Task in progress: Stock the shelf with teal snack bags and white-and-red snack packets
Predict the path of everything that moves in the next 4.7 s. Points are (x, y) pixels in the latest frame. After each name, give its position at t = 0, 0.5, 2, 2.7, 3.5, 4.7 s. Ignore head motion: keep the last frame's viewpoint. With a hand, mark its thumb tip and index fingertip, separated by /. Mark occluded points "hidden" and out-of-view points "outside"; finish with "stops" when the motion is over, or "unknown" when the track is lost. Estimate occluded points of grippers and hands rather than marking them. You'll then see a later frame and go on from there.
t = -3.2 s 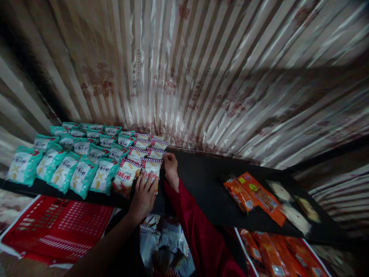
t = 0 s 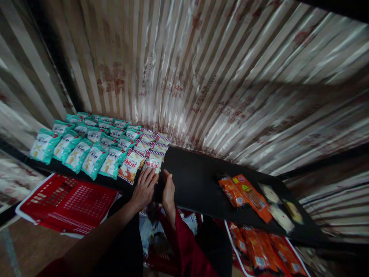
white-and-red snack packet: hidden hidden hidden hidden (160, 229) (166, 225)
left hand: (152, 186)/(159, 176) (146, 191)/(150, 180) (149, 238)/(154, 232) (148, 237)/(153, 223) (153, 231)/(158, 221) (166, 230)/(162, 223)
right hand: (171, 175)/(164, 171) (164, 177)/(156, 173) (159, 234)/(157, 228) (153, 245)/(152, 249) (157, 238)/(158, 229) (171, 241)/(171, 225)

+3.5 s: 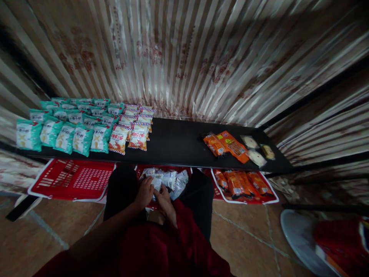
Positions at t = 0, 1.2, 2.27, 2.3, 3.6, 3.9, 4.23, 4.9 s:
white-and-red snack packet: (156, 183) (159, 178) (157, 174) (157, 174) (156, 175) (157, 174) (157, 176) (156, 179)
left hand: (151, 185)/(155, 179) (159, 180)/(156, 178) (155, 175)/(155, 173) (155, 175)/(154, 173) (153, 176)/(153, 172) (153, 175)/(151, 168) (153, 177)/(157, 171) (150, 180)/(156, 174)
right hand: (154, 189)/(155, 184) (163, 186)/(164, 177) (163, 179)/(159, 175) (163, 179)/(159, 175) (161, 175)/(157, 177) (161, 175)/(159, 178) (160, 177)/(161, 184) (159, 179)/(163, 188)

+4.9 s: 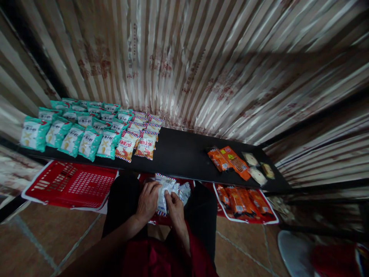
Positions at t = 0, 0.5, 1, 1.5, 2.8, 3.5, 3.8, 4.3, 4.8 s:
white-and-red snack packet: (163, 192) (162, 195) (164, 196) (165, 196) (159, 201) (160, 200) (164, 197) (166, 191) (168, 186)
left hand: (157, 192)/(163, 187) (156, 193)/(161, 187) (161, 198)/(163, 188) (166, 215)/(165, 188) (164, 202)/(167, 194) (164, 200)/(163, 197) unknown
right hand: (166, 192)/(170, 202) (165, 192)/(167, 203) (166, 193)/(165, 203) (169, 193)/(168, 204) (166, 200)/(163, 189) (165, 200)/(161, 192) (170, 194)/(166, 193) (173, 186)/(168, 191) (176, 182)/(169, 187)

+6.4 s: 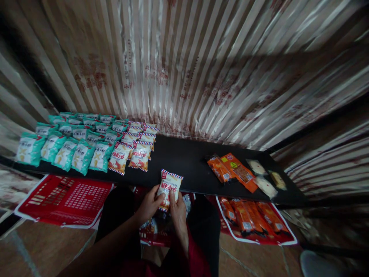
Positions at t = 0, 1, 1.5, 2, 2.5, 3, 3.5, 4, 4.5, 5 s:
white-and-red snack packet: (169, 189) (169, 174) (169, 170) (170, 164) (171, 157) (171, 150) (170, 144) (169, 139) (167, 136) (167, 134)
left hand: (165, 195)/(165, 186) (166, 180)/(164, 174) (165, 175)/(163, 169) (163, 171)/(162, 165) (163, 168)/(163, 160) (163, 165)/(164, 154) (165, 161)/(165, 150) (166, 156)/(165, 147) (165, 152)/(165, 144) (166, 151)/(165, 143)
right hand: (172, 190)/(170, 191) (174, 179)/(172, 177) (173, 174)/(171, 174) (173, 169)/(172, 169) (173, 162)/(172, 164) (173, 155)/(172, 157) (171, 149)/(171, 152) (170, 144)/(169, 146) (169, 141)/(169, 143) (169, 139)/(168, 141)

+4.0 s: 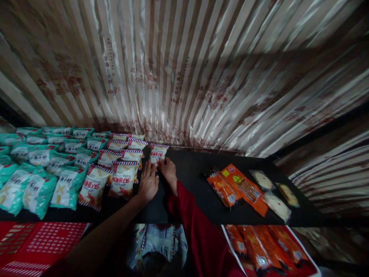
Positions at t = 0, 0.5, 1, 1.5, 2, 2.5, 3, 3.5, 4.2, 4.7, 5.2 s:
white-and-red snack packet: (157, 155) (156, 151) (155, 149) (153, 147) (152, 147) (152, 147) (152, 147) (152, 148) (151, 153) stops
left hand: (155, 176)/(155, 164) (155, 171)/(154, 160) (155, 168)/(154, 158) (155, 169)/(154, 159) (155, 169)/(154, 160) (154, 170)/(154, 158) (152, 170)/(153, 158) (153, 172)/(155, 161) (157, 205)/(157, 188) (152, 255)/(156, 231) outside/(142, 263)
right hand: (161, 159)/(160, 161) (160, 155)/(159, 158) (160, 152)/(159, 155) (158, 151)/(157, 153) (156, 152)/(159, 149) (156, 153)/(158, 146) (155, 154)/(158, 147) (159, 160)/(162, 153) (161, 193)/(157, 183) (156, 244)/(147, 229) (145, 272)/(139, 264)

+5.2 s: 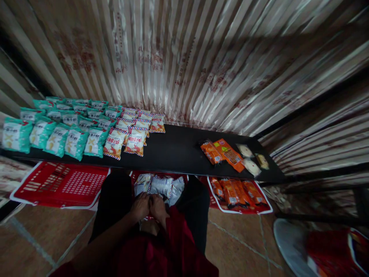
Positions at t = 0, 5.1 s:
left hand: (146, 204)/(150, 198) (154, 204)/(157, 190)

